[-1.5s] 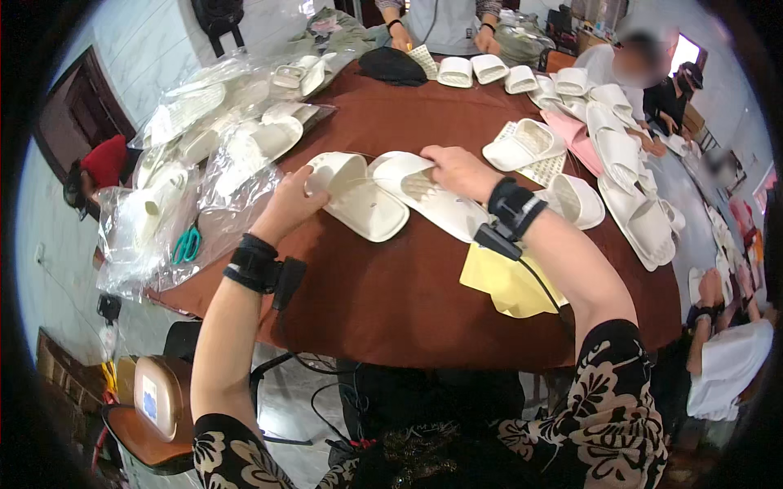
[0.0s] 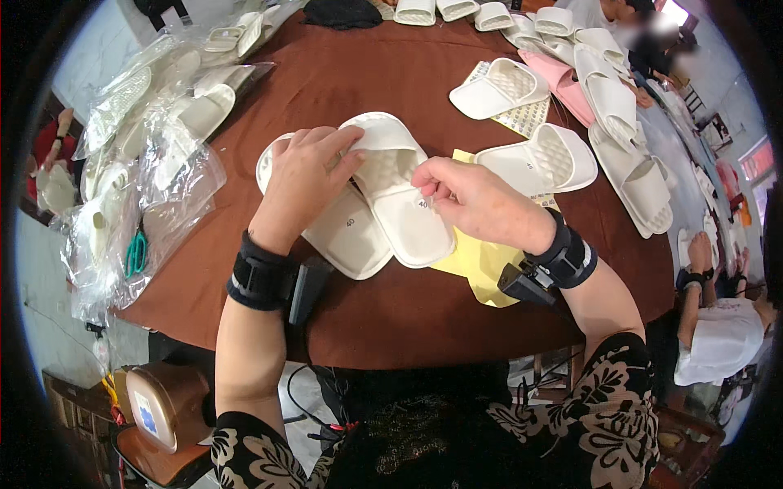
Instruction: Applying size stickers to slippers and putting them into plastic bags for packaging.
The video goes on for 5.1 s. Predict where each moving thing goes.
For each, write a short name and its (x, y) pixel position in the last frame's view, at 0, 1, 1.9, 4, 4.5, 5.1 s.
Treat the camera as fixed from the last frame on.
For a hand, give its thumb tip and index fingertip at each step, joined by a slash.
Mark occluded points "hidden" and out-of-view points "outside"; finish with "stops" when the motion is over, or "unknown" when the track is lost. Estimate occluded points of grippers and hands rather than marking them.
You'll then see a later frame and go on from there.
left hand: (356, 157)/(356, 135) (354, 161)/(354, 137) (356, 159)/(355, 135) (297, 173)/(282, 162) (250, 232)/(240, 233) (255, 231)/(244, 234)

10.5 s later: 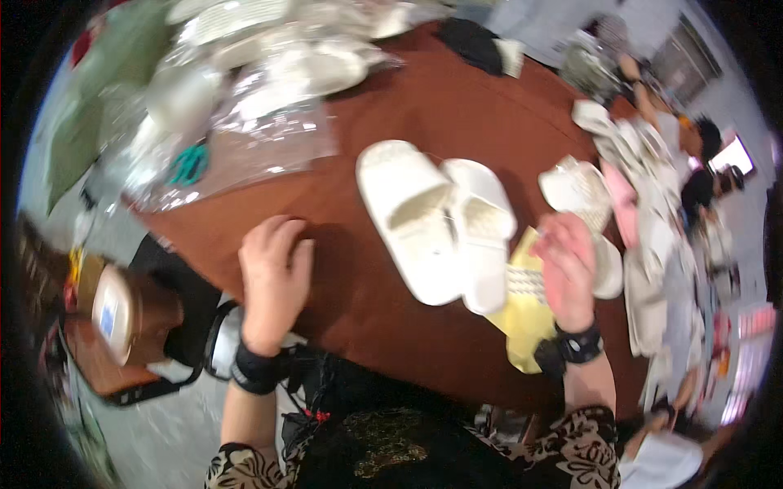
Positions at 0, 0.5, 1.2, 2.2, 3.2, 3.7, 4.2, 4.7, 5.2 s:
white slipper, left foot: (410, 220) (410, 220) (410, 220) (410, 220) (417, 238) (424, 233) (420, 227) (450, 215) hidden
white slipper, right foot: (482, 232) (482, 232) (481, 246) hidden (483, 239) (483, 239) (479, 238) (538, 163) (680, 202)
size 40 sticker: hidden (500, 264) (489, 259) (489, 258) (489, 258) (489, 258) (488, 260) (515, 174) hidden
left hand: (303, 244)/(299, 225) (467, 219)/(490, 201) (470, 224)/(500, 199) unknown
right hand: (553, 248)/(555, 217) (516, 268)/(508, 244) (506, 268)/(493, 250) (516, 277)/(504, 265) (524, 273)/(513, 268) (551, 245)/(541, 225) (495, 219)/(482, 171) (550, 136)/(569, 97) (691, 221)/(703, 217)

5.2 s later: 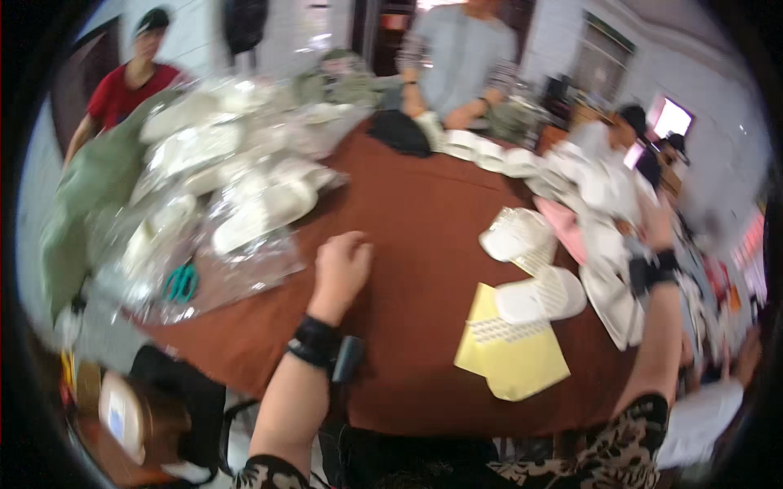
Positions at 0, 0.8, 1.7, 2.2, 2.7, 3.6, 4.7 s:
white slipper, right foot: (263, 214) (263, 214) (276, 207) (347, 149) (436, 183) (457, 334) (469, 349)
white slipper, left foot: hidden hidden (244, 224) (267, 197) (341, 232) (409, 320) (476, 362)
size 40 sticker: hidden hidden hidden (343, 170) (421, 206) (446, 360) (443, 378)
left hand: (359, 247)/(356, 238) (328, 250)/(313, 227) (254, 255)/(226, 237) (256, 248)/(226, 234) (257, 232)/(239, 211) outside outside
right hand: (628, 199)/(639, 188) (426, 187)/(419, 155) (319, 182)/(317, 179) (414, 98)/(405, 101) (497, 115)/(490, 124) (492, 265)/(482, 269) (513, 288)/(500, 285)

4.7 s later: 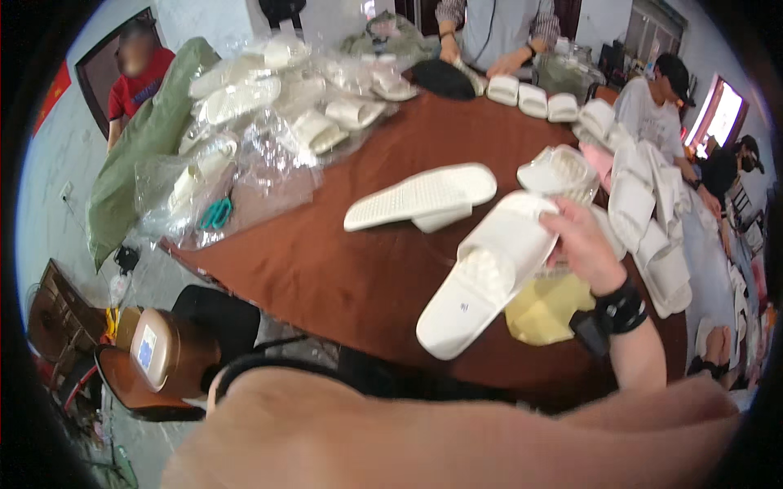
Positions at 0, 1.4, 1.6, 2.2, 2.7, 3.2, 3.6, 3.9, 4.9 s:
white slipper, right foot: (489, 271) (475, 166) (451, 168) (421, 166) (425, 170) (428, 164) (467, 173) (476, 192) (465, 217)
white slipper, left foot: (422, 198) (407, 182) (384, 173) (364, 172) (365, 159) (365, 166) (371, 196) (397, 195) (404, 211)
size 40 sticker: (464, 307) hidden hidden hidden hidden hidden (442, 227) (464, 241) (474, 234)
left hand: outside (371, 219)/(379, 189) (347, 198)/(356, 174) (336, 163)/(340, 181) (376, 179)/(365, 187) (373, 211)/(378, 202) (343, 246)/(360, 208) (373, 251)/(388, 212) (438, 200)/(455, 177)
right hand: (546, 215)/(535, 213) (521, 167)/(513, 151) (499, 173)/(500, 146) (457, 139)/(456, 137) (456, 131)/(455, 136) (448, 113)/(440, 118) (478, 95)/(474, 108) (476, 109)/(471, 115) (491, 229)/(484, 218)

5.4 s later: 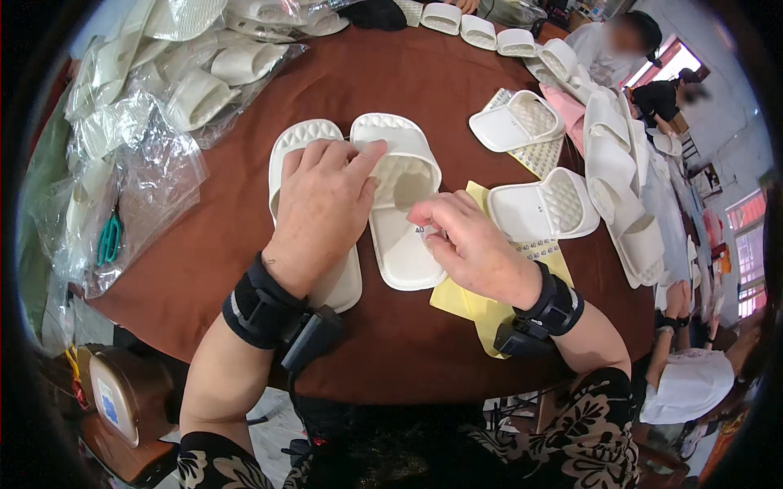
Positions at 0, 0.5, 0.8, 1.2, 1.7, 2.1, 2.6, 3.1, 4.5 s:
size 40 sticker: (420, 229) (420, 229) (421, 229) (425, 228) (431, 228) (435, 227) (484, 231) (497, 235) (491, 296)
left hand: (366, 181)/(380, 146) (366, 183)/(382, 144) (365, 183)/(383, 144) (364, 183)/(381, 146) (367, 185)/(384, 144) (358, 189)/(384, 167) (364, 231)/(391, 216) stops
right hand: (437, 238)/(421, 217) (438, 232)/(420, 210) (435, 231)/(418, 210) (429, 225)/(413, 207) (430, 224)/(416, 206) (448, 222)/(429, 202) (502, 218)/(477, 190) (520, 220)/(492, 195) (521, 276)/(517, 258)

